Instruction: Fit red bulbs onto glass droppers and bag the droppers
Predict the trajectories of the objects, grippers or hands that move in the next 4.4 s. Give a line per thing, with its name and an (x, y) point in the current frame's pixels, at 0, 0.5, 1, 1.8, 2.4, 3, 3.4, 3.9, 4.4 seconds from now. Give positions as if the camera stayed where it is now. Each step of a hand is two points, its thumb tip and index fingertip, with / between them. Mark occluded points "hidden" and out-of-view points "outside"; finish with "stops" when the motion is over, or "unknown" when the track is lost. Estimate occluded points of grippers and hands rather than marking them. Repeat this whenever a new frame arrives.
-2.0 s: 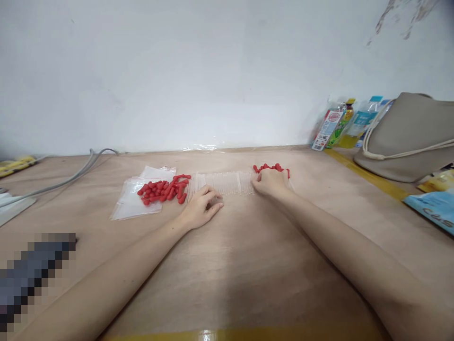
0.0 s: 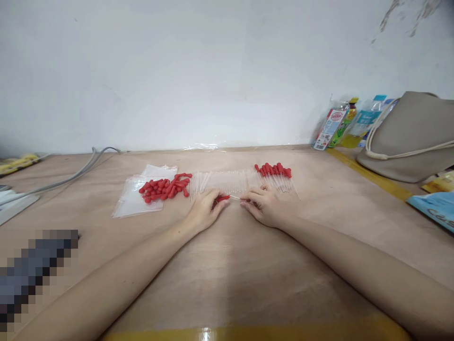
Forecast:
red rubber bulb: (223, 197) (225, 203) (225, 206) (233, 191) (259, 169) hidden hidden hidden hidden
clear glass dropper tube: (238, 199) (237, 203) (237, 205) (245, 193) hidden hidden hidden hidden hidden
red rubber bulb: hidden hidden hidden hidden hidden hidden hidden (186, 176) (195, 181)
clear glass dropper tube: hidden hidden hidden hidden hidden hidden (246, 184) (242, 191) (241, 193)
left hand: (228, 201)/(227, 199) (228, 205)/(231, 205) (230, 208)/(231, 208) (229, 207)/(227, 191) (229, 207)/(227, 193) (229, 206)/(229, 199) (205, 179)/(203, 183) (183, 177)/(185, 176) (181, 165)/(181, 164)
right hand: (244, 202)/(241, 202) (243, 204)/(240, 206) (242, 204)/(243, 209) (252, 192)/(251, 197) (263, 174)/(267, 180) (259, 179)/(262, 185) (255, 189)/(254, 188) (252, 196)/(250, 197) (251, 198)/(251, 200)

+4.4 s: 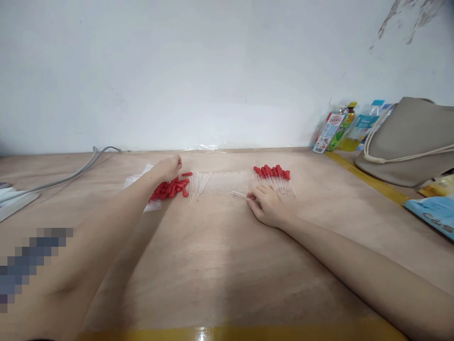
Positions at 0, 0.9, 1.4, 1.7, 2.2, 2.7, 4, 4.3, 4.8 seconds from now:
red rubber bulb: (195, 182) (219, 197) (223, 206) (222, 206) (222, 207) (224, 200) (255, 173) hidden hidden
clear glass dropper tube: (240, 194) (233, 198) (235, 205) (234, 205) (233, 208) (236, 201) hidden hidden hidden
left hand: (181, 165)/(181, 164) (224, 200)/(224, 199) (226, 208)/(228, 209) (227, 209)/(228, 208) (228, 211)/(229, 209) (223, 206)/(222, 189) (222, 205)/(224, 199) (222, 205)/(223, 202) (186, 186)/(185, 187)
right hand: (250, 199)/(250, 201) (244, 202)/(237, 199) (243, 206)/(237, 206) (241, 205)/(238, 207) (237, 207)/(240, 214) (242, 202)/(241, 204) (256, 175)/(260, 178) (253, 179)/(256, 187) (253, 179)/(255, 183)

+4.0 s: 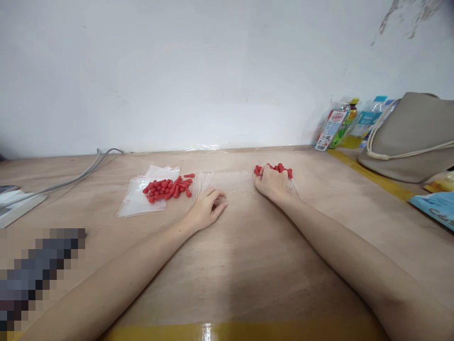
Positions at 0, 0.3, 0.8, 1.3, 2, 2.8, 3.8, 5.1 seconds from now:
red rubber bulb: (189, 193) (189, 193) hidden hidden (225, 199) (228, 207) (226, 205) hidden
clear glass dropper tube: hidden hidden (252, 174) (250, 186) (238, 198) (239, 206) (238, 206) hidden
left hand: (225, 204)/(227, 198) (225, 204)/(226, 201) (190, 186)/(189, 187) (200, 189)/(200, 183) (229, 203)/(228, 201) (231, 209)/(234, 209) (230, 209)/(232, 199) (207, 189)/(202, 189)
right hand: (259, 174)/(262, 177) (255, 178)/(258, 186) (255, 178)/(258, 181) (257, 192)/(251, 189) (247, 202)/(244, 202) (246, 206)/(242, 209) (244, 204)/(242, 208) (251, 181)/(255, 185)

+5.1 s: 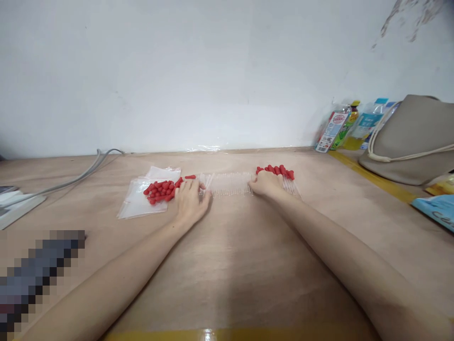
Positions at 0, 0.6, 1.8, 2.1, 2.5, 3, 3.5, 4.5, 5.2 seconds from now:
red rubber bulb: (190, 177) (193, 176) (222, 203) (223, 200) (225, 206) (225, 210) (226, 211) hidden hidden
clear glass dropper tube: hidden (251, 174) (236, 203) (237, 202) (236, 207) (237, 209) (236, 211) hidden hidden
left hand: (208, 190)/(203, 190) (192, 176)/(194, 175) (227, 205)/(225, 199) (225, 203)/(229, 199) (228, 208)/(231, 208) (229, 212)/(231, 211) (231, 214)/(234, 212) (224, 208)/(225, 207) (225, 208)/(226, 209)
right hand: (252, 182)/(256, 187) (255, 180)/(257, 185) (244, 206)/(242, 207) (245, 205)/(243, 205) (245, 208)/(240, 209) (244, 208)/(241, 211) (240, 209)/(244, 216) (269, 176)/(271, 182) (258, 179)/(262, 185)

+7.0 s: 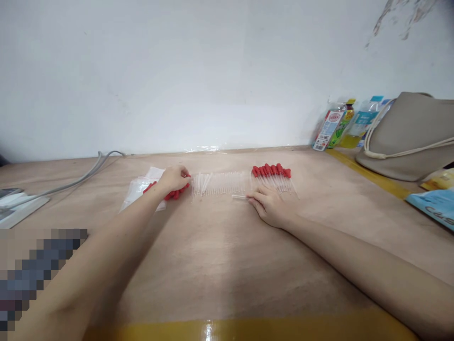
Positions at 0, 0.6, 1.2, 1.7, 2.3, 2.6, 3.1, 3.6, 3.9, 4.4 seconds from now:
red rubber bulb: (187, 177) (216, 202) (218, 200) (221, 208) (221, 211) (221, 210) (243, 166) (249, 171) stops
clear glass dropper tube: (240, 197) (240, 196) (233, 201) (233, 208) (233, 210) (233, 210) (252, 172) hidden hidden hidden
left hand: (193, 178)/(190, 176) (223, 206)/(216, 205) (223, 204)/(224, 200) (225, 210)/(228, 211) (227, 214)/(228, 212) (227, 213)/(228, 212) (222, 209)/(223, 192) (222, 210)/(224, 193) stops
right hand: (252, 199)/(246, 198) (249, 198)/(243, 195) (242, 206)/(238, 203) (241, 207)/(237, 208) (237, 209)/(241, 215) (236, 209)/(239, 215) (256, 174)/(256, 181) (256, 176)/(257, 181) (253, 176)/(255, 178) (250, 180)/(252, 184)

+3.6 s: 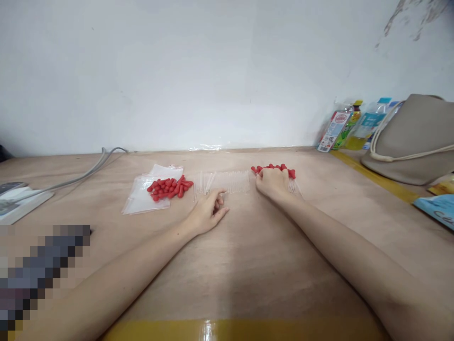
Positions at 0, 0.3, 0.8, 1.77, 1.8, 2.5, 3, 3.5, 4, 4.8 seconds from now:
red rubber bulb: hidden hidden hidden hidden hidden (167, 177) (162, 176) (219, 201) (223, 203) (225, 211)
clear glass dropper tube: hidden hidden hidden (252, 190) (252, 190) (250, 192) (249, 193) (249, 195) (238, 203) (237, 210)
red rubber bulb: hidden hidden hidden hidden hidden hidden (173, 174) (201, 192) stops
left hand: (226, 209)/(228, 193) (226, 209)/(228, 194) (226, 208)/(229, 196) (181, 180)/(178, 182) (181, 180)/(179, 182) (178, 175)/(174, 176) (170, 169)/(167, 169) (226, 204)/(224, 200) (230, 207)/(230, 205) (232, 214)/(232, 216)
right hand: (260, 176)/(261, 181) (257, 176)/(259, 178) (253, 179)/(255, 184) (259, 196)/(256, 195) (259, 196)/(256, 196) (259, 198)/(257, 201) (259, 198)/(258, 201) (257, 200)/(257, 202) (246, 208)/(246, 208) (244, 208)/(244, 212)

